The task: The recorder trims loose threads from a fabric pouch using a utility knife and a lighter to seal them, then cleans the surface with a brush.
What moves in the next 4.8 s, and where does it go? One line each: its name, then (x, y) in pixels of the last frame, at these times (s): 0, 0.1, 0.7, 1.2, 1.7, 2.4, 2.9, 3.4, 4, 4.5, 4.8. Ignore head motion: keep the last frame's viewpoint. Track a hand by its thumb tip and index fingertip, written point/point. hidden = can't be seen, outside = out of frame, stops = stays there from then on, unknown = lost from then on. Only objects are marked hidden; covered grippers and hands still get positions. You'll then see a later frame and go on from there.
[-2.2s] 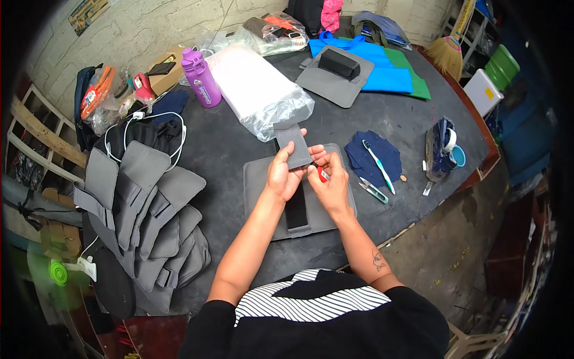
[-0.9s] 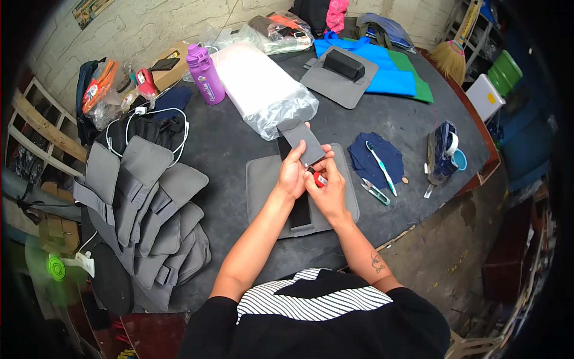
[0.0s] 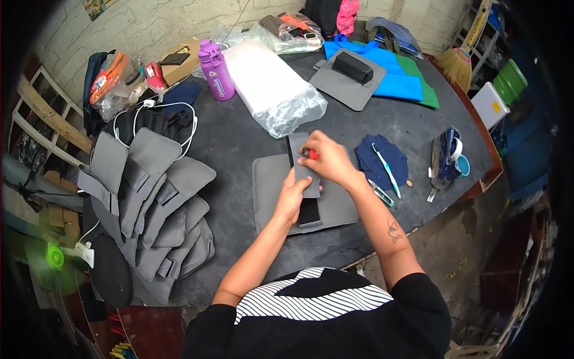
gray fabric pouch with long velcro strap: (305, 191) (306, 191) (307, 193) (309, 195) (313, 195) (313, 193) (312, 182) (311, 182) (313, 179) stops
red lighter: (310, 154) (307, 156) (323, 163) (318, 88) (312, 66) (345, 150) (342, 192) (338, 197) (338, 196) (340, 189) (339, 191)
left hand: (309, 177)/(312, 169) (311, 179)/(313, 168) (283, 152)/(297, 151) (309, 202)/(305, 177) (312, 205)/(315, 195) (304, 184)/(310, 177) (305, 167)/(311, 162) (305, 169)/(308, 164) (303, 167)/(307, 162) (301, 162)/(305, 156) (292, 149)/(297, 142)
right hand: (304, 159)/(306, 151) (304, 160)/(305, 152) (316, 169)/(306, 157) (309, 87)/(310, 81) (299, 67)/(300, 65) (325, 132)/(321, 133) (329, 193)/(331, 183) (330, 196)/(334, 186) (333, 191)/(338, 185) (323, 192)/(332, 183) (323, 196)/(328, 186)

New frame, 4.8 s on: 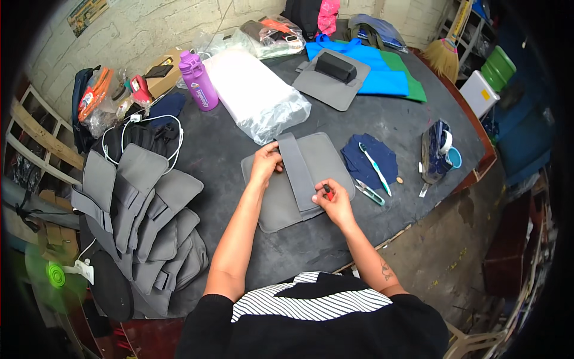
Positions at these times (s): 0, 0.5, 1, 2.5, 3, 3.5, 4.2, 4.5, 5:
gray fabric pouch with long velcro strap: (299, 180) (298, 180) (299, 175) (285, 137) (286, 135) (282, 138) (276, 144) (277, 144) (280, 139)
red lighter: (328, 193) (330, 195) (329, 183) (308, 147) (374, 176) (374, 178) stops
teal thread snips: (370, 193) (370, 193) (370, 193) (370, 193) (370, 193) (365, 149) (285, 118) (285, 119) (319, 112)
left hand: (279, 154)/(283, 146) (279, 141)/(282, 140) (286, 140)/(270, 127) (259, 117)/(264, 102) (259, 107)/(268, 98) (258, 99)/(266, 97) (264, 104)/(264, 101) (263, 104)/(263, 103) (237, 86)/(235, 84)
right hand: (312, 199)/(316, 189) (314, 198)/(317, 189) (312, 188)/(317, 178) (292, 149)/(303, 137) (358, 194)/(367, 180) (360, 139)/(362, 132) (283, 116)/(291, 112) (282, 115)/(289, 111) (306, 108)/(318, 100)

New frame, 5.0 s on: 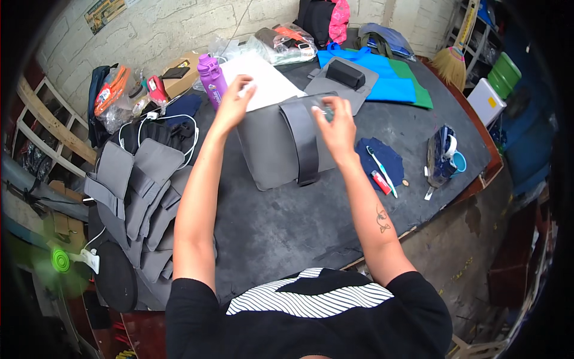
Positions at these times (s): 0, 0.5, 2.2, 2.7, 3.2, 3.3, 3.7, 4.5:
gray fabric pouch with long velcro strap: (291, 141) (288, 139) (133, 155) (174, 130) (174, 130) (174, 130) (157, 145) (121, 191)
gray fabric pouch with black pocket: (343, 84) (343, 84) (341, 84) (342, 82) (301, 151) (288, 166) stops
teal thread snips: (326, 111) (355, 165) (363, 118) (360, 96) (355, 161) (355, 179) (345, 182) (345, 184)
left hand: (251, 89)/(249, 88) (233, 149)/(234, 150) (119, 187)/(104, 177) (164, 199)/(147, 186) (188, 166)/(173, 155) (183, 166)/(167, 156) (149, 159)/(145, 140) (93, 230)/(87, 220)
right hand: (316, 111)/(326, 104) (352, 166)/(359, 157) (354, 119)/(359, 117) (350, 95)/(355, 94) (352, 169)/(353, 156) (348, 179)/(351, 168) (344, 185)/(346, 178) (346, 187)/(346, 180)

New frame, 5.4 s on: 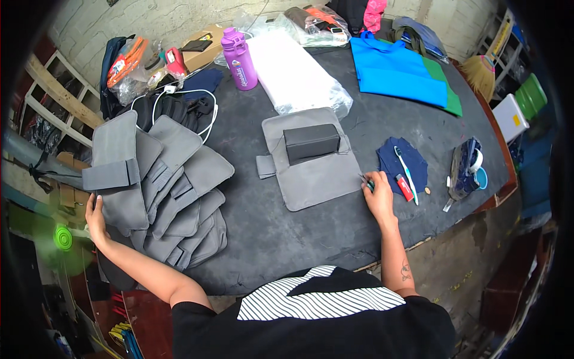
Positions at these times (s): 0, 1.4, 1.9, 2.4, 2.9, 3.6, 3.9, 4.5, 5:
gray fabric pouch with black pocket: (312, 157) (317, 159) (319, 166) (312, 151) (324, 146) (309, 147) (315, 162) (315, 165) (319, 166)
red lighter: (404, 188) (404, 188) (404, 188) (404, 188) (404, 188) (415, 172) (418, 176) stops
teal thread snips: (368, 182) (353, 180) (353, 156) (384, 168) (405, 172) (414, 155) (419, 163) stops
navy blue cloth: (402, 165) (402, 165) (402, 165) (402, 165) (402, 165) (443, 120) (337, 138) (340, 148) (360, 141)
white and teal toothbrush: (407, 174) (407, 174) (407, 174) (407, 174) (407, 174) (420, 143) (432, 159) stops
left hand: (97, 197)/(92, 194) (302, 163)/(299, 166) (290, 150)/(298, 157) (304, 150)/(310, 146) (312, 149)/(313, 136) (301, 141)/(316, 135) (292, 147)/(321, 141) (289, 155)/(319, 149) (289, 160)/(318, 153)
right hand: (365, 185)/(368, 177) (349, 183)/(352, 173) (343, 154)/(352, 144) (380, 166)/(383, 163) (429, 149)/(433, 154) (431, 130)/(433, 139) (331, 163)/(334, 156) (328, 162)/(332, 158) (353, 143)/(356, 144)

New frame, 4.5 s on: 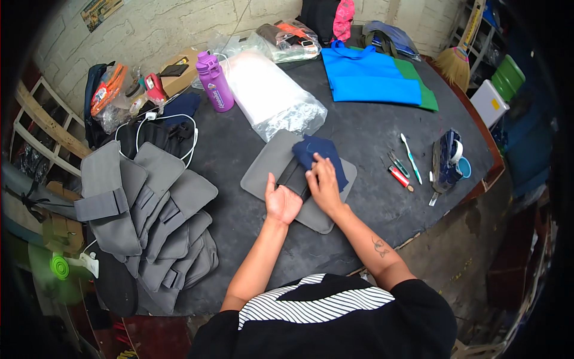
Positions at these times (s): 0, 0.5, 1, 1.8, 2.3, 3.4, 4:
navy blue cloth: (320, 160) (339, 150) (306, 182) (324, 168) hidden (359, 145) (359, 145)
left hand: (270, 172)/(298, 163) (270, 177)/(298, 167) (263, 180)/(291, 171) (265, 182)/(291, 175) (299, 215)/(297, 193) (280, 200)/(272, 181) (284, 201)/(279, 188)
right hand: (309, 175)/(312, 171) (332, 153)/(335, 154) (290, 201)/(287, 182) (305, 181)/(301, 164) unknown

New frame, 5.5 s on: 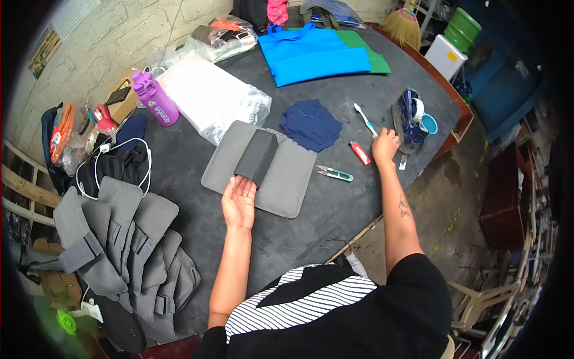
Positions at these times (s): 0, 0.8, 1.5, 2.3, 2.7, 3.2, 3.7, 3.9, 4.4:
white and teal toothbrush: (369, 124) (297, 170) (296, 195) (313, 163) (280, 173) (279, 182) (300, 157) (299, 160) (295, 166)
left hand: (229, 178)/(242, 177) (253, 169)/(264, 160) (239, 170)/(263, 157) (232, 171)/(261, 156) (232, 171)/(265, 159) (241, 167)/(265, 157) (263, 173)/(261, 165) stops
right hand: (375, 138)/(382, 133) (319, 183)/(309, 168) (315, 202)/(303, 192) (333, 181)/(321, 166) (301, 191)/(285, 182) (309, 187)/(292, 177) (319, 179)/(306, 166) (316, 179)/(305, 166) (315, 176)/(304, 164)

